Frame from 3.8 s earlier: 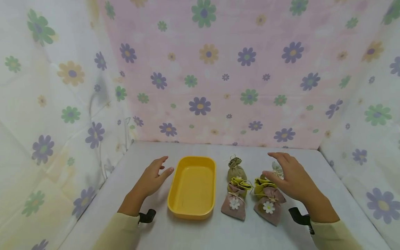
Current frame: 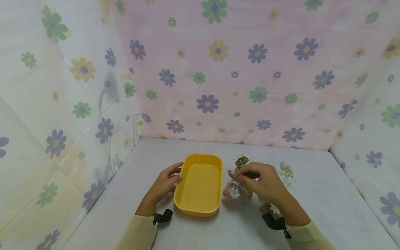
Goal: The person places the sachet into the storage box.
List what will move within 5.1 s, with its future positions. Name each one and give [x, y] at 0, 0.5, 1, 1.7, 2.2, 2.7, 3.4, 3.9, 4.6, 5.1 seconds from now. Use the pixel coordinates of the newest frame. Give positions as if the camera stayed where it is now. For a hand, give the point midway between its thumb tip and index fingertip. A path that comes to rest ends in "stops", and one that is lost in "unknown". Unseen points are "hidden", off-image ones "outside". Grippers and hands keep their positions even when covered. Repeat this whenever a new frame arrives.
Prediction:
small pink sachet with white flower: [234, 190] [231, 182] [224, 174] [211, 166] [202, 165] stops
right hand: [234, 177] [229, 168] [221, 160] [208, 150] [199, 151] [196, 153] [196, 155] [202, 153] [210, 157] [226, 164]

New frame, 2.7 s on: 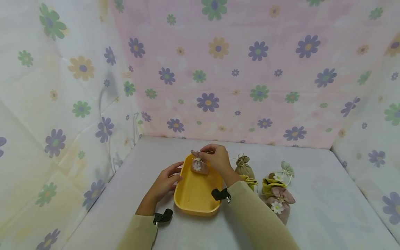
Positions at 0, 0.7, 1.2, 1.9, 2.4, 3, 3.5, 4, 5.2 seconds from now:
right hand: [196, 152] [197, 154] [202, 152] [211, 156] [227, 163] [245, 173] [261, 186] [279, 196] [280, 191]

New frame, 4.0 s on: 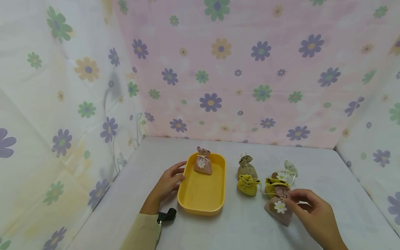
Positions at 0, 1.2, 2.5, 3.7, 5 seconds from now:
pink sachet with white daisy: [280, 207] [280, 207] [276, 205] [267, 197] [246, 188]
right hand: [282, 196] [283, 191] [277, 190] [268, 183] [248, 173]

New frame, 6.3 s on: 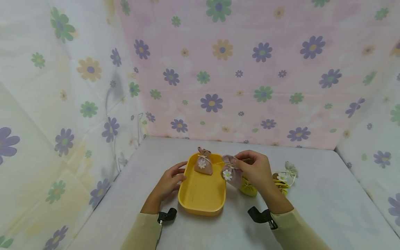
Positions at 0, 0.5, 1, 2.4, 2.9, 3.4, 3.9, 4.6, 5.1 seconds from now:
pink sachet with white daisy: [231, 173] [224, 167] [222, 163] [218, 163] [218, 165] stops
right hand: [229, 159] [223, 153] [221, 150] [218, 150] [217, 154] [217, 156] [218, 155] [223, 155] [234, 162]

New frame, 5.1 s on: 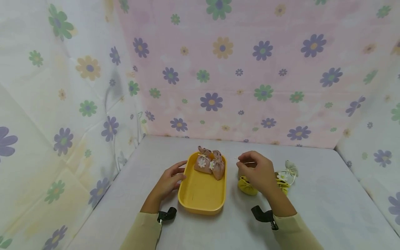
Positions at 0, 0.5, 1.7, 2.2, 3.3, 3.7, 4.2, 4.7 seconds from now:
right hand: [234, 161] [246, 162] [244, 179] [245, 179] [245, 180] [245, 179] [246, 177] [246, 172]

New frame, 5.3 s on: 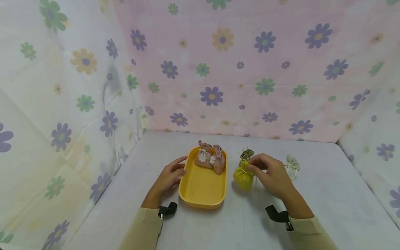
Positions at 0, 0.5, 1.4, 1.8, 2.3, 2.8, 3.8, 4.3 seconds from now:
yellow drawstring sachet: [243, 176] [240, 172] [227, 164] [220, 164] [214, 163] [209, 164] [203, 167] [201, 169]
right hand: [245, 165] [241, 160] [227, 152] [219, 151] [212, 151] [205, 152] [198, 155] [196, 157]

